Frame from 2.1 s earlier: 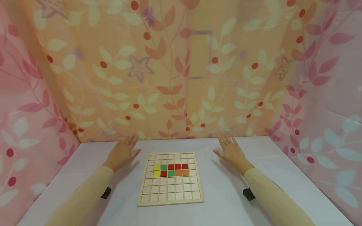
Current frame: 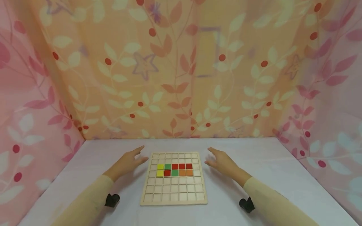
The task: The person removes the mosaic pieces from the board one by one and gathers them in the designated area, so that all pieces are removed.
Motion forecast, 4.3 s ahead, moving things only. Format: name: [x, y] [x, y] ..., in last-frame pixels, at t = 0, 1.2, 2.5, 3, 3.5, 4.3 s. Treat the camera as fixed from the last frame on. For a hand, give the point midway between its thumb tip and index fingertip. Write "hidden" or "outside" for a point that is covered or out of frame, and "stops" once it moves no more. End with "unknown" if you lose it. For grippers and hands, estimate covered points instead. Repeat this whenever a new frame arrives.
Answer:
left hand: [144, 153] [147, 163] [146, 172] stops
right hand: [206, 156] [196, 165] [191, 165] stops

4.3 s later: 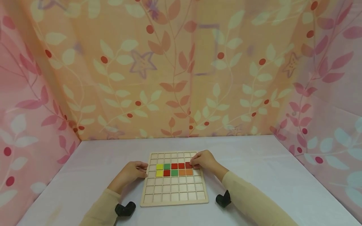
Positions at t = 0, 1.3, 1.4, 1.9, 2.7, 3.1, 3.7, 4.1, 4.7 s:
red square mosaic tile: [188, 165] [194, 163] [195, 163] [203, 161] [212, 161] [215, 161] stops
right hand: [189, 164] [195, 161] [196, 160] [204, 159] [212, 160] [216, 159] stops

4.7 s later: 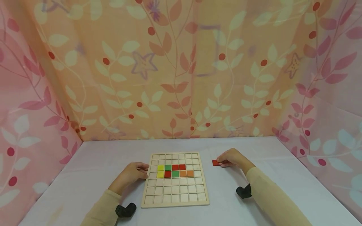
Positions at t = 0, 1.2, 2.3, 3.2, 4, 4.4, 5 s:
right hand: [217, 161] [215, 160] [191, 163] [184, 165] stops

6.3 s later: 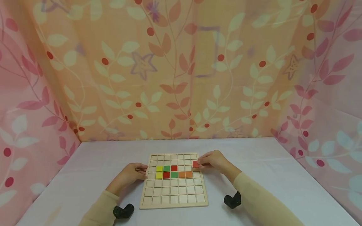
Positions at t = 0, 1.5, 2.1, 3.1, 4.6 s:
red square mosaic tile: [196, 164] [221, 160] [227, 161] [225, 163] [225, 163]
right hand: [197, 162] [222, 158] [228, 159] stops

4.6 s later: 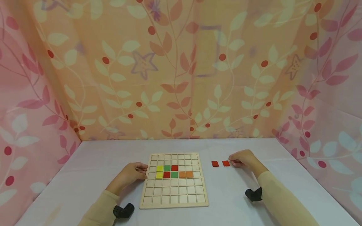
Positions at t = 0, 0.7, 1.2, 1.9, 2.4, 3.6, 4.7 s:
right hand: [228, 159] [211, 156] [198, 158] [188, 160] [183, 162] [176, 166] [175, 167]

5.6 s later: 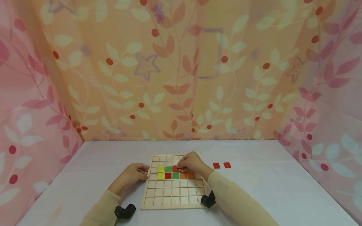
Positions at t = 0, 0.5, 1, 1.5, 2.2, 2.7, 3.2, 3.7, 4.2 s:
red square mosaic tile: [176, 169] [176, 169] [181, 167] [190, 169] [208, 168] [218, 165] [227, 163] [235, 162] [237, 163]
right hand: [176, 167] [176, 167] [181, 165] [191, 167] [208, 166] [218, 164] [228, 162] [236, 161] [239, 162]

